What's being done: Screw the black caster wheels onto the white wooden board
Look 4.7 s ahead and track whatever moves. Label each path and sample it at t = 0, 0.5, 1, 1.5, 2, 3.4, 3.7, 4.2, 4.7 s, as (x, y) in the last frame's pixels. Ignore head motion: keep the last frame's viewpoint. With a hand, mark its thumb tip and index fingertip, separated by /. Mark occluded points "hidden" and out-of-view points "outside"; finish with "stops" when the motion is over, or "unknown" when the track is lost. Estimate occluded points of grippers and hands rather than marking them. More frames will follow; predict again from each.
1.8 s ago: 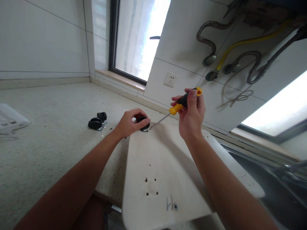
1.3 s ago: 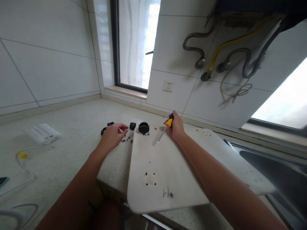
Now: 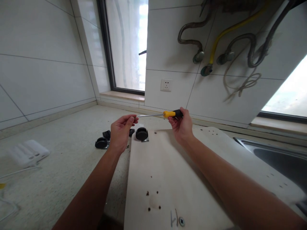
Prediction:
yellow and black screwdriver: (167, 114) (166, 116) (165, 115) (165, 115) (170, 114) (167, 117) (156, 113) (149, 112) (147, 110)
small dark screw: (137, 116) (138, 118) (138, 119) (137, 119) (143, 115) (149, 136) (150, 138) stops
left hand: (135, 117)/(136, 116) (137, 117)/(137, 116) (136, 118)/(137, 116) (136, 119)/(138, 118) (144, 125)/(143, 117) (145, 129)/(142, 127) stops
right hand: (180, 107)/(179, 111) (178, 108)/(178, 112) (178, 106)/(179, 112) (178, 103)/(178, 110) (185, 104)/(183, 112) (174, 96)/(175, 104) (151, 92)/(157, 94) (142, 90)/(143, 91) (142, 91)/(140, 84)

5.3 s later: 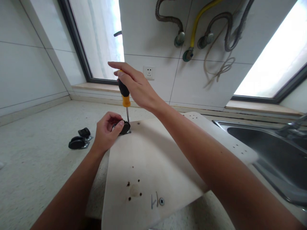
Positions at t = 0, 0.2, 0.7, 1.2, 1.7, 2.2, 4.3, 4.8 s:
yellow and black screwdriver: (126, 100) (128, 101) (124, 103) (125, 103) (126, 103) (127, 102) (132, 102) (129, 103)
right hand: (114, 71)/(105, 70) (112, 74)/(111, 76) (109, 74)/(102, 72) (112, 78)/(107, 76) (107, 83)/(117, 82) (122, 98)/(124, 87) (114, 89)/(136, 84) (125, 101)/(134, 86)

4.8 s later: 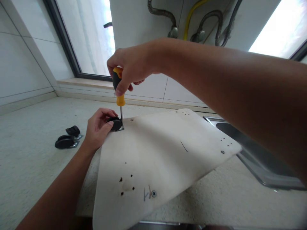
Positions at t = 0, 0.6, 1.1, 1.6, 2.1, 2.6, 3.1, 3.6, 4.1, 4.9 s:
yellow and black screwdriver: (120, 99) (122, 100) (123, 99) (181, 107) (242, 194) (240, 197) (241, 197) (239, 196) (237, 192) (257, 203)
white wooden board: (168, 149) (168, 149) (168, 149) (168, 149) (168, 149) (175, 145) (180, 142) stops
black caster wheel: (116, 124) (116, 124) (117, 123) (117, 122) (129, 112) stops
black caster wheel: (65, 142) (65, 142) (65, 142) (65, 142) (65, 142) (65, 142) (67, 142) (99, 115) (126, 103) (125, 134)
left hand: (115, 122)/(113, 117) (115, 121)/(114, 116) (115, 122)/(114, 117) (120, 122)/(117, 112) (95, 144)/(98, 136) (127, 151)/(117, 134) (75, 144)/(71, 138) (101, 118)/(98, 112) (132, 104)/(127, 102) (124, 140)/(131, 125)
right hand: (115, 96)/(126, 81) (113, 95)/(131, 83) (118, 94)/(128, 87) (189, 101)/(192, 96) (257, 178)/(243, 176) (249, 181)/(242, 180) (257, 181)/(238, 177) (257, 182)/(237, 176) (253, 177)/(235, 174) (271, 180)/(255, 177)

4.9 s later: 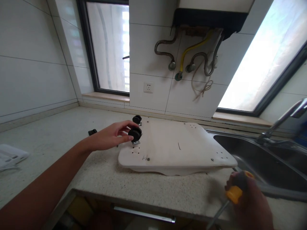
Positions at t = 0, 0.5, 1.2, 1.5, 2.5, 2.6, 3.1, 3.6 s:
yellow and black screwdriver: (234, 195) (165, 125) (157, 125) (156, 126) (155, 126) (155, 126) (158, 125) (159, 125)
black caster wheel: (135, 134) (133, 145) (134, 146) (131, 145) (131, 146) (132, 145) stops
left hand: (135, 138)/(140, 129) (133, 150)/(137, 140) (138, 152)/(137, 147) (134, 152)/(139, 144) (130, 152)/(138, 145) (131, 152)/(138, 145) (121, 130)/(120, 130) (106, 147)/(108, 147)
right hand: (242, 175)/(234, 175) (164, 104)/(171, 112) (151, 114)/(160, 118) (151, 113)/(160, 118) (152, 113)/(162, 118) (152, 113)/(162, 117) (157, 113)/(164, 112) (158, 112)/(166, 111)

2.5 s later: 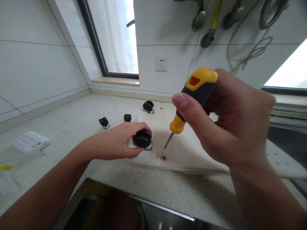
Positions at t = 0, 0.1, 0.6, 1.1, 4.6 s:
yellow and black screwdriver: (178, 123) (178, 122) (183, 121) (185, 120) (203, 103)
left hand: (141, 148)/(150, 139) (142, 147)/(150, 139) (129, 120)/(129, 119) (117, 136)/(119, 136) (131, 120)/(129, 120)
right hand: (173, 97)/(189, 106) (174, 97)/(190, 104) (183, 96)/(195, 95) (185, 95)/(199, 93) unknown

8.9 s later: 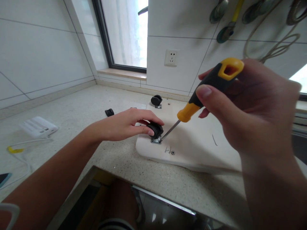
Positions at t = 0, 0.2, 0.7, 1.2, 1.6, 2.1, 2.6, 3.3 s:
yellow and black screwdriver: (188, 112) (187, 112) (182, 113) (177, 114) (164, 111) (171, 120) (165, 114) (167, 114)
small dark screw: (161, 140) (161, 140) (159, 140) (152, 143) (146, 144) (144, 144) (142, 144) (146, 144)
left hand: (155, 132)/(165, 127) (155, 132)/(165, 126) (156, 134)/(165, 126) (156, 133)/(166, 127) (157, 133)/(164, 128) (156, 133)/(164, 128) (159, 136)/(164, 127) (156, 142)/(163, 131)
right hand: (195, 92)/(202, 77) (193, 93)/(199, 77) (186, 100)/(205, 59) (191, 91)/(199, 33) (173, 76)/(160, 47) (177, 89)/(176, 45) (186, 82)/(172, 43) (180, 93)/(191, 24)

